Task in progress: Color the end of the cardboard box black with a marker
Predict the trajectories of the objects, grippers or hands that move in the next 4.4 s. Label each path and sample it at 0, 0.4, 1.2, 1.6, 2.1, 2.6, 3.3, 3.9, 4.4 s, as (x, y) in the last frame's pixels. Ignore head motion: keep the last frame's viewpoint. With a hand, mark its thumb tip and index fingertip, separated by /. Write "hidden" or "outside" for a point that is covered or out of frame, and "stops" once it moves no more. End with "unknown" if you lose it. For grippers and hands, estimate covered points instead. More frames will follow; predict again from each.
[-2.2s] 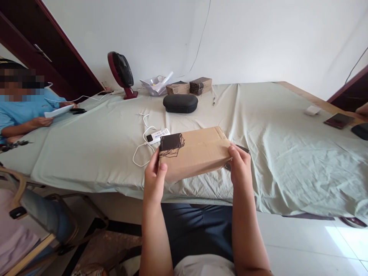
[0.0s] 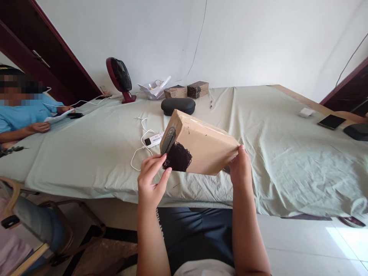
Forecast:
cardboard box with black-colored corner: (198, 144) (195, 149) (194, 162) (194, 159) (186, 156) (188, 151) stops
left hand: (169, 169)/(167, 155) (169, 165)/(162, 153) (174, 166)/(166, 149) (170, 169)/(164, 147) (161, 170)/(155, 157) (161, 170)/(159, 162) stops
right hand: (239, 144)/(228, 140) (226, 156)/(230, 137) (226, 154)/(224, 142) (224, 153)/(222, 140) (218, 149)/(211, 146) (213, 152)/(206, 150) (214, 152)/(206, 150) (215, 152)/(208, 150) (222, 149)/(207, 148)

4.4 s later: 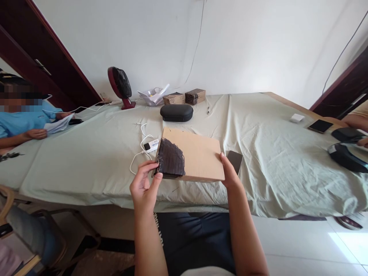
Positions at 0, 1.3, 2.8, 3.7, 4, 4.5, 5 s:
cardboard box with black-colored corner: (190, 155) (190, 190) (171, 167) (172, 167) (173, 166) (177, 168) hidden
black marker: hidden (211, 153) (203, 153) (203, 151) (204, 152) stops
left hand: (160, 172)/(157, 166) (154, 169)/(159, 168) (169, 170)/(146, 150) (174, 169)/(148, 148) (175, 170)/(149, 149) (169, 168)/(152, 151) unknown
right hand: (219, 152)/(205, 151) (211, 180)/(194, 155) (204, 154)/(202, 151) (202, 156)/(205, 154) (202, 157)/(204, 153) (204, 153)/(201, 150) (206, 159)/(202, 150)

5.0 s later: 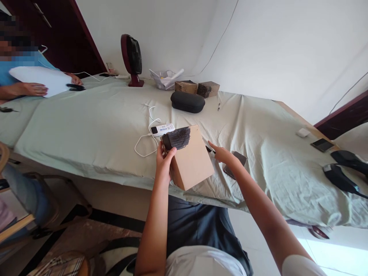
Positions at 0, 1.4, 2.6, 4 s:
cardboard box with black-colored corner: hidden (188, 159) (187, 157) (180, 155)
black marker: (210, 150) (176, 131) (167, 118) (192, 111)
right hand: (212, 154)/(209, 144) (172, 144)/(174, 146) (163, 132)/(166, 134) (178, 118)/(178, 119)

